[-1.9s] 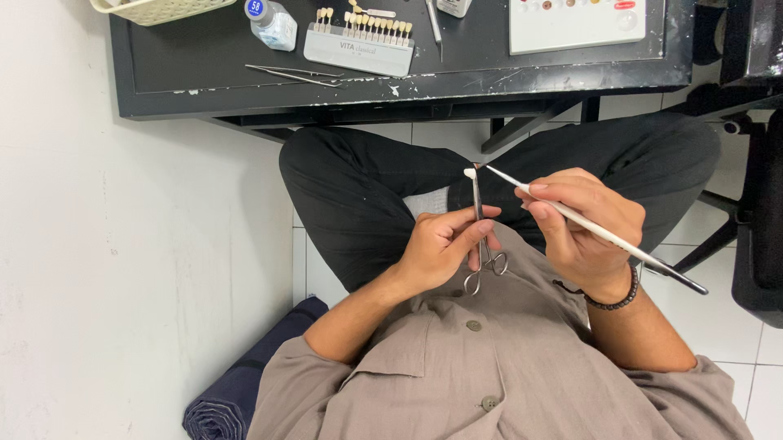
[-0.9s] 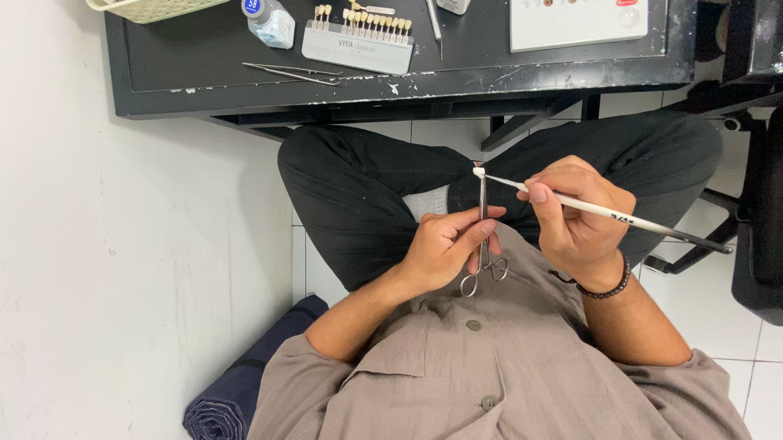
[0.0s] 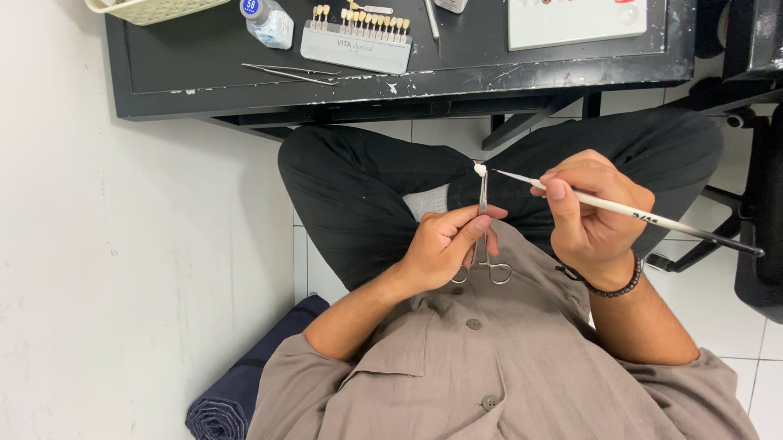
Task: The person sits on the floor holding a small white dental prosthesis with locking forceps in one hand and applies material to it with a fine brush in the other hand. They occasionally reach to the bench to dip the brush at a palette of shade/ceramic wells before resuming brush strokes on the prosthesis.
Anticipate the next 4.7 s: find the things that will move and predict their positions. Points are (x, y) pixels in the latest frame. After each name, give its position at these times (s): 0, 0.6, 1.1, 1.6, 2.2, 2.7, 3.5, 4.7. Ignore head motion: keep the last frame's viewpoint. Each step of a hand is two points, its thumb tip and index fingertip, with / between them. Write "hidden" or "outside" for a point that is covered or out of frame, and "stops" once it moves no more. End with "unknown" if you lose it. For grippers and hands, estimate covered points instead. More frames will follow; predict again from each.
fine white brush with black end: (626, 211) (619, 212) (616, 217) (631, 222) (616, 223) (622, 225) (610, 223) (620, 231)
left hand: (485, 219)/(506, 213) (487, 220)/(507, 215) (489, 225)/(507, 216) stops
right hand: (551, 173)/(550, 179) (541, 173)/(544, 179) (537, 182)/(540, 187) (553, 182)/(552, 188) (538, 182)/(543, 185) (546, 182)/(548, 185) (540, 182)/(542, 184) (548, 186)/(551, 191)

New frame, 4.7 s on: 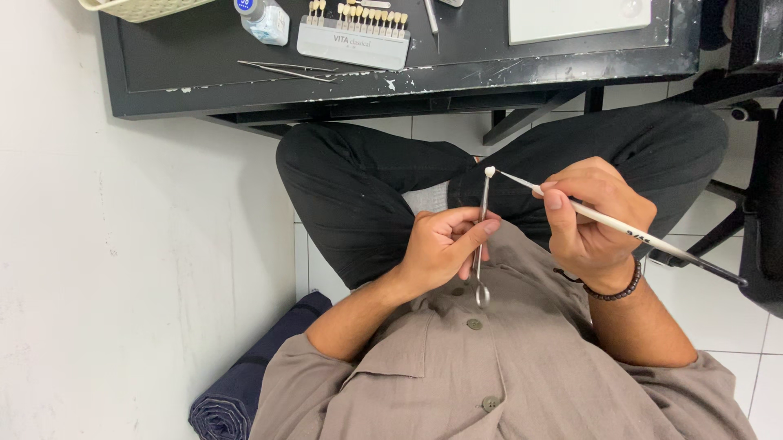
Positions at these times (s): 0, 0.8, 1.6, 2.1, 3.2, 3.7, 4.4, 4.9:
fine white brush with black end: (623, 227) (606, 235) (598, 232) (610, 232) (616, 230) (619, 228) stops
right hand: (550, 182)/(553, 187) (535, 189)/(540, 196) (530, 190)/(535, 197) (539, 186)/(543, 191) (545, 184)/(547, 192) (548, 184)/(551, 189) (555, 187)/(553, 190) (557, 182)/(557, 188)

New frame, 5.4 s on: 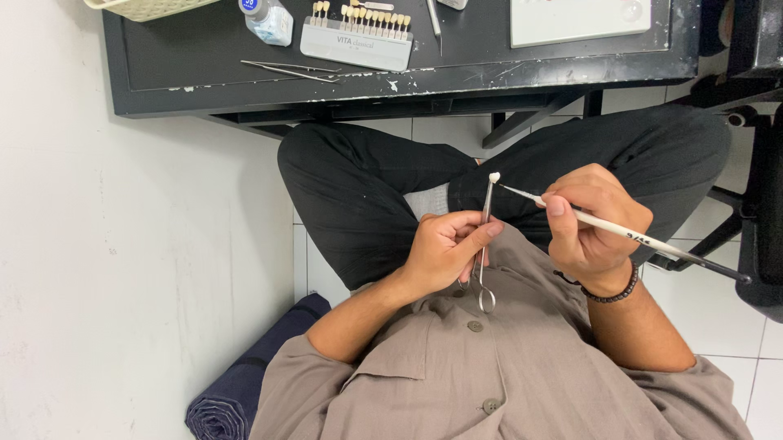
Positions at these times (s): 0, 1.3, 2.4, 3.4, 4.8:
fine white brush with black end: (625, 232) (605, 240) (608, 218) (601, 219) (644, 211)
left hand: (495, 230)/(503, 229) (492, 224)/(501, 231) (489, 222)/(498, 235) (479, 215)/(498, 228) (493, 227)/(503, 226)
right hand: (550, 190)/(552, 196) (540, 198)/(550, 197) (549, 193)/(562, 187) (552, 201)/(559, 195) (582, 197)/(594, 188)

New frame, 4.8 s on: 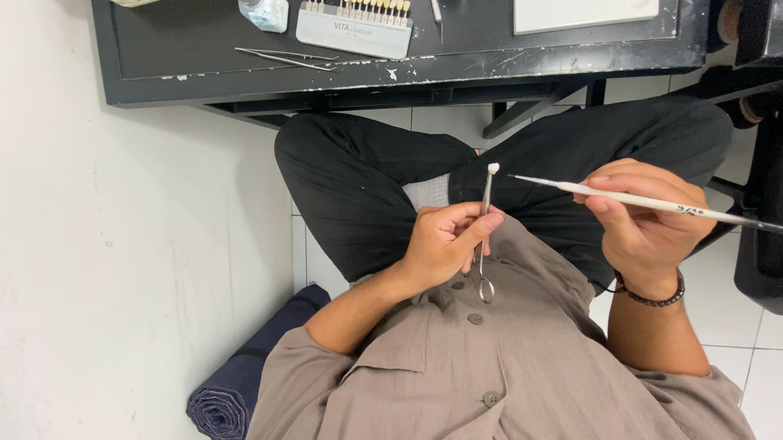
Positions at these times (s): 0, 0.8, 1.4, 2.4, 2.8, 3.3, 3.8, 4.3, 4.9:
fine white brush with black end: (646, 203) (637, 202) (635, 201) (637, 206) (616, 204) (623, 202) stops
left hand: (493, 219)/(503, 218) (494, 219)/(504, 222) (494, 220)/(503, 221) (485, 210)/(504, 222) (482, 207)/(505, 223) stops
right hand: (584, 189)/(596, 180) (565, 180)/(574, 176) (566, 180)/(575, 176) (573, 182)/(582, 178) (550, 180)/(560, 177) (556, 178)/(564, 177) stops

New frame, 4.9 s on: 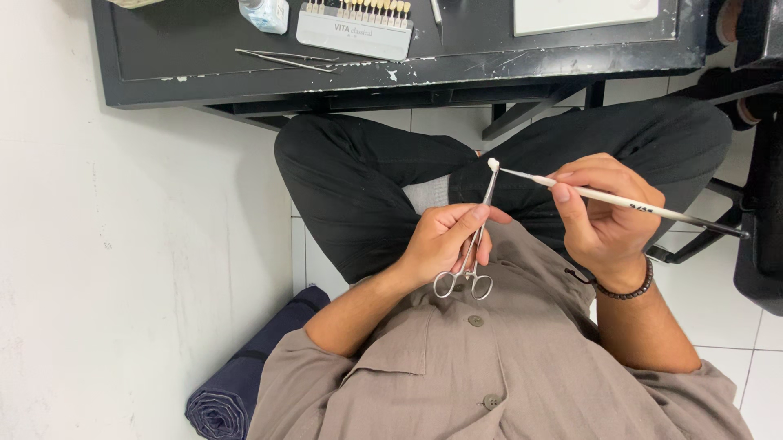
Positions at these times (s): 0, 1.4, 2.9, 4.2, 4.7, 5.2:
steel locking forceps with white dental crown: (478, 227) (488, 235) (489, 240) (488, 235) (479, 237) (480, 238)
fine white brush with black end: (624, 202) (644, 202) (650, 200) (645, 209) stops
left hand: (479, 206)/(507, 225) (492, 221)/(517, 233) (495, 227)/(520, 233) (493, 221)/(517, 231) (478, 213)/(509, 234) (480, 214)/(509, 237)
right hand: (557, 179)/(566, 178) (587, 181)/(595, 179) (599, 177)/(607, 175) (581, 186)/(590, 185) (594, 180)/(600, 179) (586, 183)/(593, 182)

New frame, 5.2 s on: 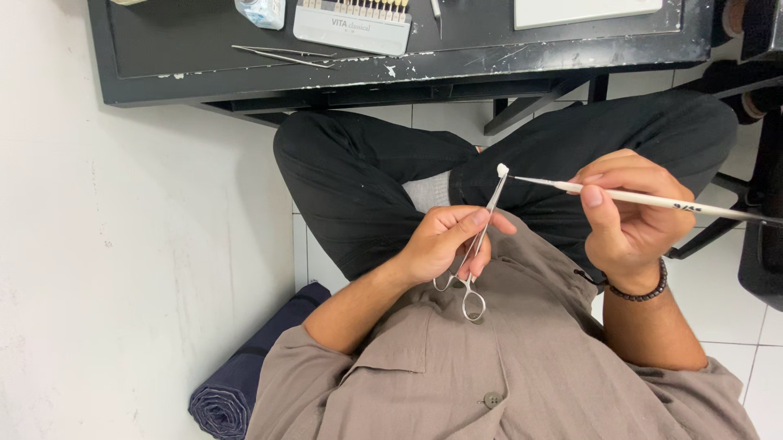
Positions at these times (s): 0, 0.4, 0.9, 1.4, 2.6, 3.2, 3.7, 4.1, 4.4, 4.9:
steel locking forceps with white dental crown: (481, 235) (481, 234) (485, 229) (486, 229) (481, 224) (481, 222) (490, 251) (483, 245) stops
fine white brush with black end: (646, 200) (647, 199) (644, 206) (649, 209) (663, 242) (664, 239) (668, 197) (641, 215) (618, 217) (614, 208)
left hand: (481, 210)/(511, 234) (482, 211)/(511, 236) (486, 212)/(516, 225) (489, 216)/(516, 221) (487, 230)/(493, 206) (489, 227)/(494, 204) (504, 246)/(505, 242) (492, 231)/(496, 232) stops
right hand: (588, 179)/(595, 178) (585, 179)/(594, 177) (582, 180)/(593, 178) (597, 184)/(605, 182) (623, 221)/(625, 218) (622, 219)/(623, 220) (632, 178)/(640, 178) (571, 187)/(584, 188) (545, 192)/(557, 193) (542, 186)/(556, 188)

